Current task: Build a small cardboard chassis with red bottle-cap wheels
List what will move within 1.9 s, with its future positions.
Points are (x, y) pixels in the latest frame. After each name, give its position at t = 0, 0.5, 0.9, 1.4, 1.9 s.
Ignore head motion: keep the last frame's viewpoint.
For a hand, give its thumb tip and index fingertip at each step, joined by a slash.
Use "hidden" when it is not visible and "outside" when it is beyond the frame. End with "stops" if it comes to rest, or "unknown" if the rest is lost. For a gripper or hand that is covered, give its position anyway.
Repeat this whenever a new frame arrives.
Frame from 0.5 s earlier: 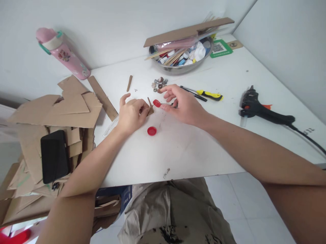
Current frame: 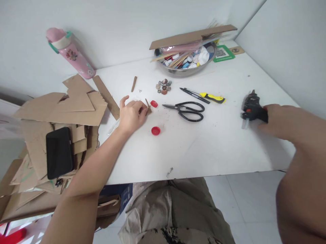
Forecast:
black hot glue gun: (259, 113) (257, 61) (186, 97) (188, 99) (188, 101)
right hand: (258, 122)/(257, 121) (218, 75)/(213, 76) (172, 103)/(182, 115) (170, 104)/(184, 115) (170, 105)/(176, 110)

